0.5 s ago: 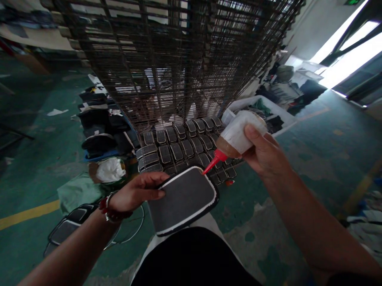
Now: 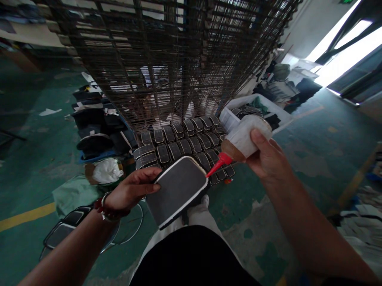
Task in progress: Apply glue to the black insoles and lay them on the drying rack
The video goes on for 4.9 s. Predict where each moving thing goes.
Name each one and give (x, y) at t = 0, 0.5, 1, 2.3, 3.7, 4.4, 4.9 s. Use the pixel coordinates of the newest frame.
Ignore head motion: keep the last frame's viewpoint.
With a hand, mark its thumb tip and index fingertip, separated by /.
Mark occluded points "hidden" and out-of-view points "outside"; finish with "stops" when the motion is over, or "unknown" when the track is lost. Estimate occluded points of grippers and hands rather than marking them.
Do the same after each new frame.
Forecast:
glue bottle with red nozzle: (244, 140) (241, 135) (231, 144) (221, 178) (225, 166) (218, 173) (214, 177)
black insole with white edging: (177, 191) (177, 183) (173, 184) (166, 184) (168, 172) (150, 170) (168, 161)
left hand: (162, 187)/(166, 180) (166, 182)/(166, 175) (164, 177)/(166, 171) (159, 171)/(159, 166) (153, 172)/(155, 164) (145, 176)/(141, 173) (165, 169)/(160, 169)
right hand: (254, 128)/(246, 127) (248, 126)/(244, 130) (238, 136)/(234, 140) (226, 181)/(225, 162) (226, 170)/(229, 155) unknown

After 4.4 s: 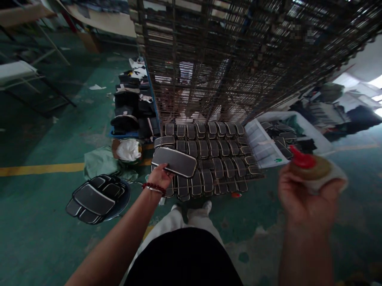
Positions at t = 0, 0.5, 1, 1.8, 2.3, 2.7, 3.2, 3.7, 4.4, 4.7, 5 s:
glue bottle with red nozzle: (251, 189) (242, 191) (217, 184) (230, 182) (295, 151) (285, 157) (282, 160) (275, 171) (262, 188) (257, 194) (253, 200)
black insole with white edging: (174, 162) (194, 158) (206, 162) (200, 169) (200, 176) (199, 175) (200, 176) (201, 181) (199, 188) (196, 188) (194, 185)
left hand: (169, 166)/(166, 162) (189, 165)/(185, 164) (207, 172)/(206, 174) (191, 174)/(197, 165) (185, 183)/(193, 175) (184, 182)/(189, 174) (185, 183)/(189, 175) (188, 187)/(192, 177) (192, 188)/(198, 177) (191, 186)/(196, 175) (190, 180)/(196, 171)

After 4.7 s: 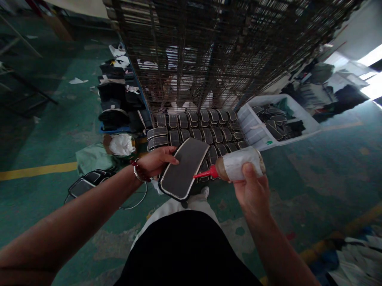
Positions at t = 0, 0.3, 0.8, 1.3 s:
glue bottle with red nozzle: (239, 165) (235, 170) (231, 166) (229, 139)
black insole with white edging: (184, 168) (183, 165) (178, 156) (192, 161)
left hand: (179, 165)/(185, 156) (178, 161)/(184, 153) (173, 152)/(177, 145) (187, 166)/(190, 156)
right hand: (246, 162)/(244, 159) (242, 171)/(240, 162) (235, 166)/(236, 158) (237, 132)/(237, 132)

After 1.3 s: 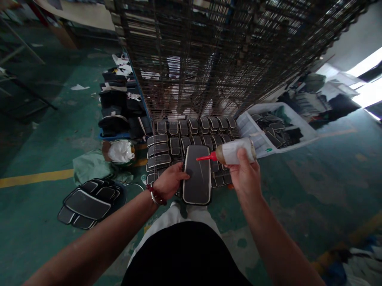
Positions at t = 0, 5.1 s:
black insole with white edging: (87, 204) (79, 204)
left hand: (192, 179)/(195, 168) (97, 198)/(83, 209)

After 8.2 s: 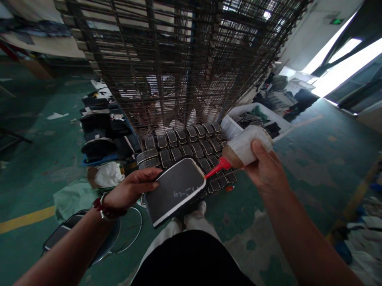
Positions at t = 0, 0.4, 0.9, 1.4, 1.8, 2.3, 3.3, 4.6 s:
glue bottle with red nozzle: (246, 147) (244, 144) (234, 150) (224, 163) (219, 170) (220, 171) (220, 179) (240, 173)
black insole with white edging: (175, 191) (177, 187) (176, 188) (172, 190) (169, 187) (165, 180) (170, 174) (166, 165)
left hand: (162, 184)/(167, 177) (165, 185)/(166, 175) (167, 181)/(167, 174) (168, 177)/(166, 171) (165, 174)/(162, 170) (156, 172)/(154, 167) (155, 177)/(153, 171) (166, 174)/(161, 175)
right hand: (254, 139)/(249, 139) (253, 136)/(246, 138) (243, 143)/(237, 146) (231, 156)/(227, 156) (225, 166)/(221, 158) (226, 166)/(223, 158) (226, 179)/(226, 164) (252, 167)/(240, 165)

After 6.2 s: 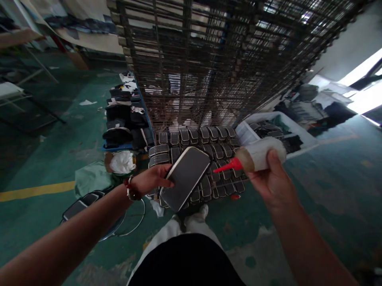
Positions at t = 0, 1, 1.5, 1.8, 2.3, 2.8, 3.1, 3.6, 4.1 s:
glue bottle with red nozzle: (259, 155) (268, 160) (263, 166) (256, 172) (244, 179) (241, 192) (237, 197) (229, 196) (222, 162)
black insole with white edging: (186, 178) (192, 189) (194, 189) (193, 190) (189, 192) (187, 190) (185, 186) (181, 178) (190, 183)
left hand: (173, 188)/(180, 166) (181, 199)/(188, 187) (185, 198)/(191, 186) (185, 197)/(191, 184) (184, 192)/(191, 180) (184, 187)/(188, 177) (182, 182)/(187, 173) (178, 174)/(179, 167) (186, 188)/(190, 176)
right hand: (270, 149)/(260, 146) (280, 155)/(271, 154) (274, 160)/(266, 160) (267, 165)/(259, 166) (253, 175)/(248, 171) (247, 191)/(244, 184) (243, 199)/(243, 185) (234, 193)/(233, 186) (227, 157)/(228, 156)

